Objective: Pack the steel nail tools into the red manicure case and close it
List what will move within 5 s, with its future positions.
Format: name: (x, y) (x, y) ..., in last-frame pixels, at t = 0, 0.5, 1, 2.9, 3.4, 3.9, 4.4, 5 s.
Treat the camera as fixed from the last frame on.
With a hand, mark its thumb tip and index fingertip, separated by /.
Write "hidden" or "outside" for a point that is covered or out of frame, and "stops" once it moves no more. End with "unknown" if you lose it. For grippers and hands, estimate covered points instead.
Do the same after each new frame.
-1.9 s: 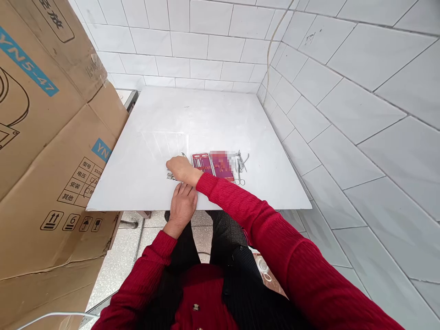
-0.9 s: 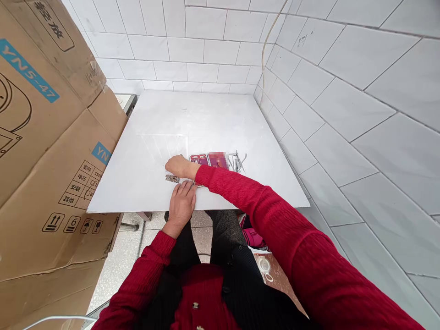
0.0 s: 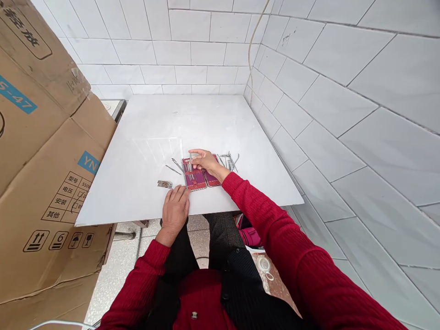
thin steel pick: (173, 170) (173, 170) (173, 170) hidden (195, 159) (196, 161) (196, 163) hidden
right hand: (189, 163)/(188, 154) (195, 161)/(192, 153) (198, 157)/(192, 156) unknown

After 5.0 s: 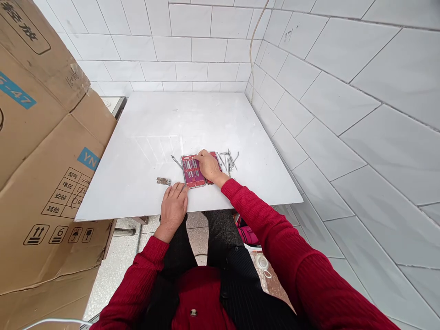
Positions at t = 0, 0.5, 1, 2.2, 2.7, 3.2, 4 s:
steel cuticle pusher: (177, 162) (177, 162) (171, 164) hidden (170, 154) (195, 154) (199, 153)
right hand: (202, 161)/(193, 161) (180, 161)/(181, 162) (177, 166)/(175, 162) unknown

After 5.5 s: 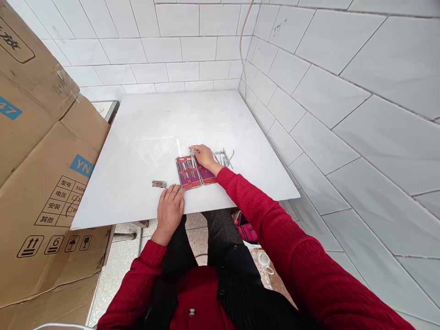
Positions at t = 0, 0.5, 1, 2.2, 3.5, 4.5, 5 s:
steel nail clipper: (159, 186) (159, 186) (159, 186) (159, 186) (175, 182) (184, 192) (186, 193)
right hand: (195, 150)/(188, 149) (195, 155)/(187, 156) (195, 159)/(189, 159) (188, 183)/(183, 182) (180, 184)/(180, 185) (188, 194)/(190, 198) (192, 192)/(192, 194)

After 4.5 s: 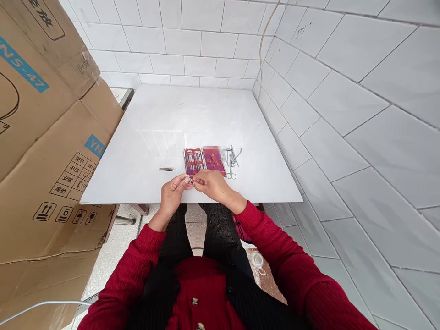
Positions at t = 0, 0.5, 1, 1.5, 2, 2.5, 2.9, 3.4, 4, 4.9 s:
steel nail clipper: (190, 181) (192, 182) (201, 173) (196, 176) (192, 178) hidden hidden hidden hidden hidden
steel nail clipper with tapered tip: (166, 169) (166, 169) (166, 169) (166, 169) (166, 169) (166, 169) (163, 170) (176, 169) (192, 167) (198, 170)
left hand: (191, 179)/(191, 177) (193, 181)/(193, 179) (186, 185)/(190, 179) stops
right hand: (193, 183)/(194, 187) (197, 182)/(196, 184) (208, 174)/(206, 175) (203, 175)/(202, 177) (195, 178)/(194, 179) (184, 173)/(187, 177) (167, 169)/(168, 170) unknown

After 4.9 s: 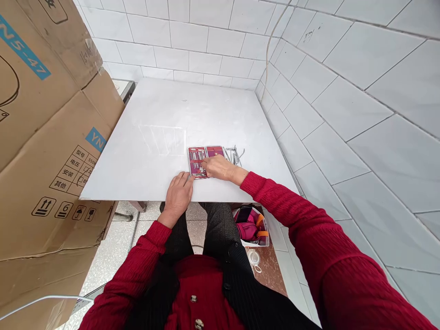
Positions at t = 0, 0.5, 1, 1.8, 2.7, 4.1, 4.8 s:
right hand: (209, 171)/(206, 170) (200, 171)/(199, 173) (198, 174)/(194, 171) (200, 174)/(195, 169) (241, 156)/(239, 158) (242, 163)/(241, 160) (235, 160)/(234, 159)

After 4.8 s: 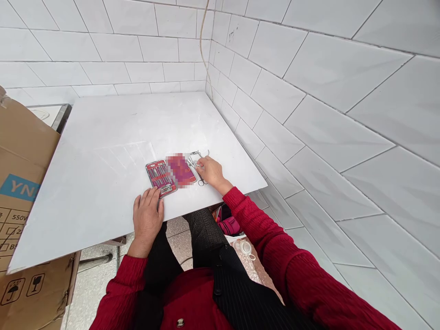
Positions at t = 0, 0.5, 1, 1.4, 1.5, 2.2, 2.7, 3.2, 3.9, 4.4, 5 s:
flat steel tweezers: (194, 153) (194, 153) hidden hidden hidden hidden hidden hidden (188, 158) (189, 159) (185, 161)
left hand: (161, 200)/(162, 189) (162, 200)/(162, 190) (161, 201)/(162, 190) (162, 201)/(162, 191) (161, 201)/(162, 191) (163, 200)/(164, 190) (182, 196)/(186, 187) stops
right hand: (199, 167)/(198, 166) (201, 164)/(199, 161) (191, 160)/(188, 158) (190, 161)/(190, 158) (190, 161)/(190, 158) (189, 157)/(187, 156) (189, 160)/(187, 160) (191, 160)/(190, 160) (191, 160)/(188, 160) (190, 164)/(188, 160) (183, 162)/(181, 153)

